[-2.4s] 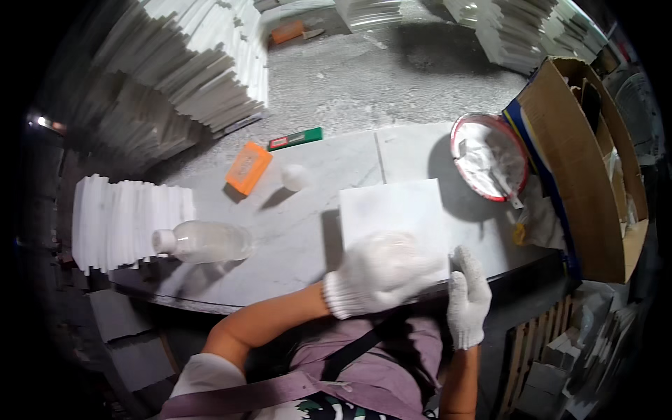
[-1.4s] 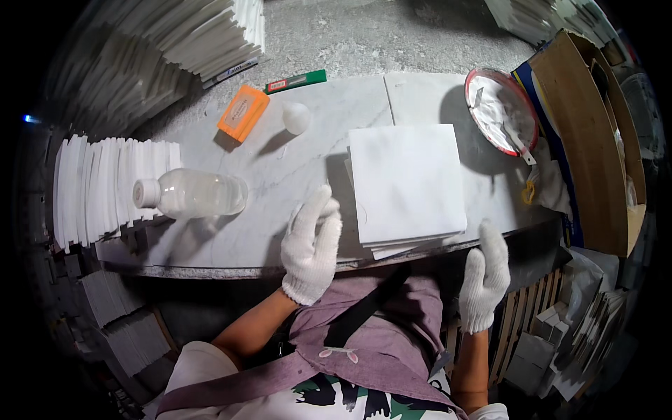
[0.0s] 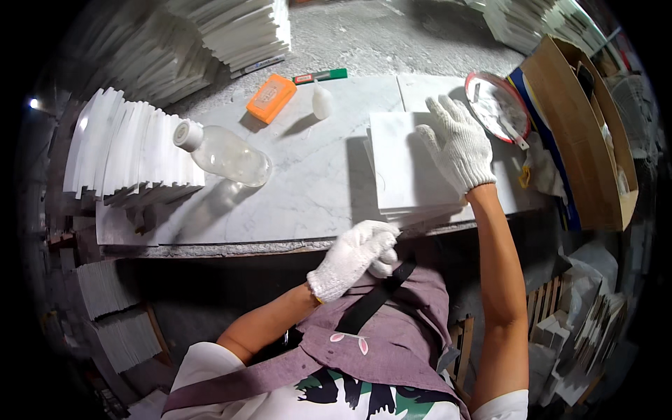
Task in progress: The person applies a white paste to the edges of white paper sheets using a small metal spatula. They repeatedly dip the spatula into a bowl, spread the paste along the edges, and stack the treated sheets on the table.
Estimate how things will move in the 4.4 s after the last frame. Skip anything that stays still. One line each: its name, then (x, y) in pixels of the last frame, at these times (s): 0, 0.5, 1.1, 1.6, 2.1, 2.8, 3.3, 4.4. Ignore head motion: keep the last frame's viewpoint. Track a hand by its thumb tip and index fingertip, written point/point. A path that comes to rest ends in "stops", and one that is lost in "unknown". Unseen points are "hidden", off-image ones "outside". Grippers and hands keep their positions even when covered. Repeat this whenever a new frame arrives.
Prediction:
white square tile sheet: (416, 163) (415, 184) (415, 198) (432, 222) (445, 215) (451, 160) (454, 166) (455, 168)
left hand: (387, 235)/(393, 234) (394, 229)/(393, 233) (389, 196)/(377, 183) (403, 215)/(399, 193) (422, 205)/(414, 171) (438, 123)/(436, 130) (437, 126)/(433, 133) (435, 129)/(429, 131)
right hand: (426, 126)/(435, 103) (453, 162)/(456, 153) (463, 217)/(472, 193) (464, 243)/(454, 228) (469, 245)/(459, 228) (511, 147)/(528, 127) (518, 138)/(518, 131) (523, 144)/(517, 136)

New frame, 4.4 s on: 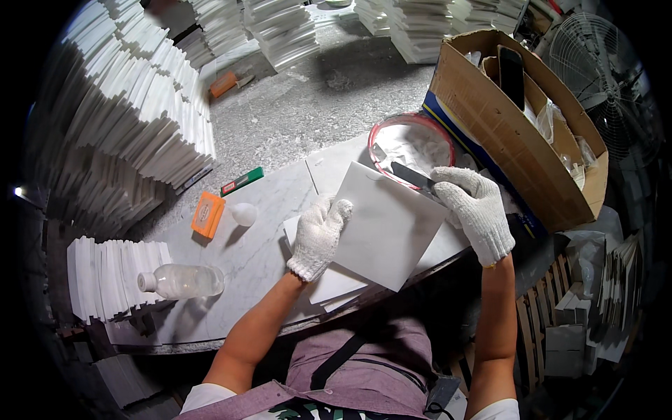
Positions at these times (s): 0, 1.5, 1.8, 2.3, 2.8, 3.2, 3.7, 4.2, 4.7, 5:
white square tile sheet: (387, 226) (390, 224) (390, 224) (390, 224) (390, 223) (393, 222) (411, 226) (393, 216) (387, 228) (393, 219)
small metal spatula: (414, 176) (437, 166) (404, 173) (399, 174) (413, 167) (437, 166) (432, 178) stops
small translucent squeeze bottle: (244, 214) (244, 214) (244, 214) (244, 214) (244, 214) (244, 214) (244, 214) (250, 208) (319, 185) (463, 213)
left hand: (347, 204)/(347, 202) (351, 201)/(350, 203) (351, 200)/(348, 204) (353, 200)/(348, 200) (352, 200)/(351, 200) (355, 199)/(354, 201) (357, 224)/(350, 204) (358, 198)/(354, 194) (345, 213)/(342, 205) (358, 193)/(357, 205)
right hand: (439, 187)/(434, 177) (451, 175)/(451, 161) (434, 180)/(428, 168) (428, 182)/(424, 168) (436, 178)/(433, 167) (450, 168)/(451, 159) (291, 222)/(276, 183) (248, 214)/(251, 207) (302, 214)/(308, 174) (472, 219)/(468, 184)

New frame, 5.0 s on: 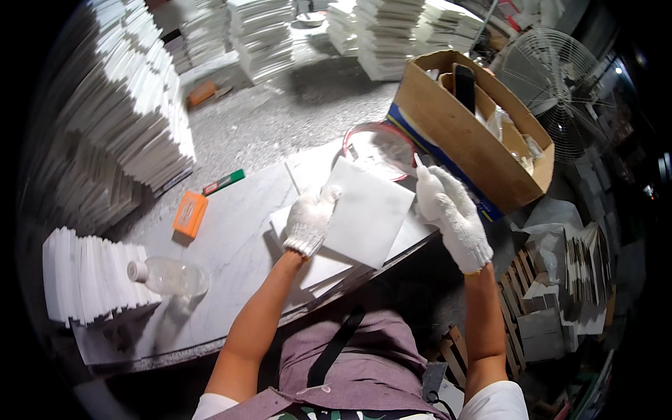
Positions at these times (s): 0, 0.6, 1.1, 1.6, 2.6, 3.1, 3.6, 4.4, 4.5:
small translucent squeeze bottle: (428, 189) (394, 180) (391, 178) (389, 178) (389, 178) (391, 174) (246, 203) (225, 219) (226, 219)
left hand: (332, 190)/(331, 202) (333, 189)/(326, 203) (333, 188)/(326, 204) (331, 189)/(326, 203) (332, 189)/(326, 203) (334, 188)/(328, 201) (330, 215)/(323, 207) (337, 190)/(326, 187) (337, 190)/(326, 188)
right hand: (436, 196)/(429, 171) (399, 171)/(393, 163) (392, 170)/(389, 164) (390, 169)/(386, 164) (390, 168)/(386, 162) (395, 166)/(392, 155) (244, 209)/(241, 193) (218, 218)/(223, 204) (223, 216)/(227, 197)

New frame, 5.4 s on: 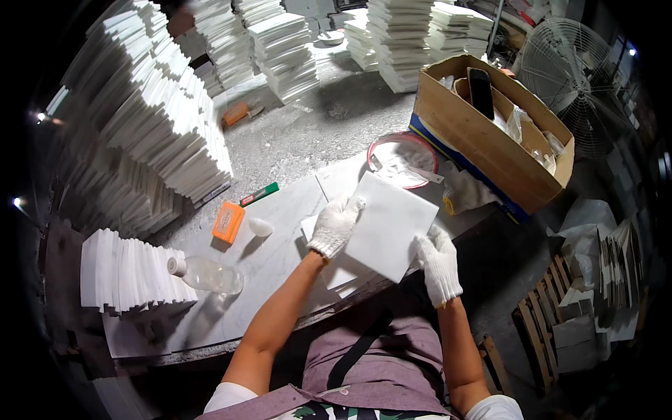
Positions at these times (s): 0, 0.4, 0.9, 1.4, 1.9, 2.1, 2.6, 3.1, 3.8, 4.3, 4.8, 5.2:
white square tile sheet: (386, 226) (368, 251) (365, 249) (369, 248) (368, 250) (367, 248) (364, 250) (364, 249) (360, 250) stops
thin dark metal blade: (376, 163) (376, 163) (376, 163) (376, 163) (376, 163) (377, 160) hidden hidden (416, 245) (417, 232) (381, 215) (378, 219)
left hand: (359, 200)/(355, 214) (365, 215)/(350, 217) (374, 223)/(362, 197) (375, 236)/(371, 214) (374, 237)/(365, 244) (378, 236)/(362, 248) (381, 239)/(364, 247) (417, 294)/(420, 270) (407, 293)/(402, 264) (392, 274)/(387, 253) (393, 301)/(393, 270) (393, 300)/(394, 271)
right hand: (414, 237)/(417, 227) (388, 275)/(386, 276) (370, 284)/(366, 290) (454, 235)/(453, 227) (425, 169)/(432, 150) (386, 161)/(382, 147) (397, 147)/(394, 140) (463, 243)/(467, 240) (431, 262)/(433, 257) (431, 248)/(432, 241) (403, 218)/(399, 209) (403, 222)/(396, 212)

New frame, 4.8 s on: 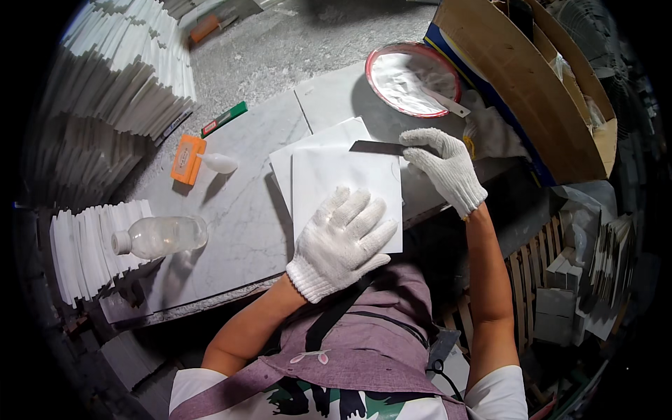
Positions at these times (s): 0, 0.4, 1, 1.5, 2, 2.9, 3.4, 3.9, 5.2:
thin dark metal blade: (378, 148) (373, 153) (374, 150) (373, 178) (373, 157) (398, 226) (419, 251) hidden (368, 124)
left hand: (385, 263)/(389, 226) (385, 262)/(390, 226) (384, 261)/(389, 228) (385, 260)/(390, 226) (384, 261)/(390, 226) (409, 254)/(401, 220) (418, 267)/(401, 266) (397, 242)/(416, 214) (378, 242)/(403, 223)
right hand: (406, 155)/(403, 141) (406, 160)/(398, 145) (407, 162)/(400, 150) (406, 184)/(399, 171) (405, 164)/(396, 155) (415, 253)/(428, 215) (426, 270)/(429, 248) (455, 220)/(453, 206) (390, 152)/(385, 128)

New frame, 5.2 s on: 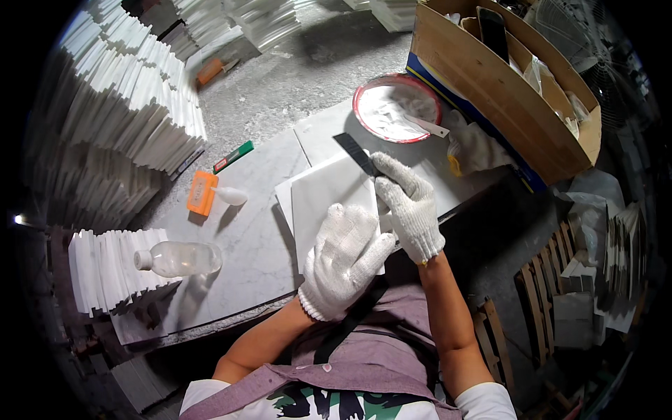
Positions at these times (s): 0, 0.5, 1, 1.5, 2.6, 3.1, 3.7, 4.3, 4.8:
thin dark metal blade: (356, 154) (359, 161) (367, 182) (445, 214) (374, 251) (367, 244) (366, 255) (404, 226) (326, 247)
left hand: (373, 259)/(391, 238) (373, 261)/(390, 238) (380, 261)/(394, 235) (393, 268)/(406, 239) (370, 260)/(363, 273) (366, 247)/(367, 260) (377, 276)/(375, 277) (393, 277)/(389, 254) (333, 283)/(343, 273)
right hand: (377, 178)/(373, 157) (379, 186)/(376, 164) (384, 207)/(380, 186) (446, 242)/(445, 220) (400, 298)/(402, 289) (400, 274)/(400, 258) (388, 282)/(394, 259) (416, 266)/(423, 236) (447, 148)/(461, 122)

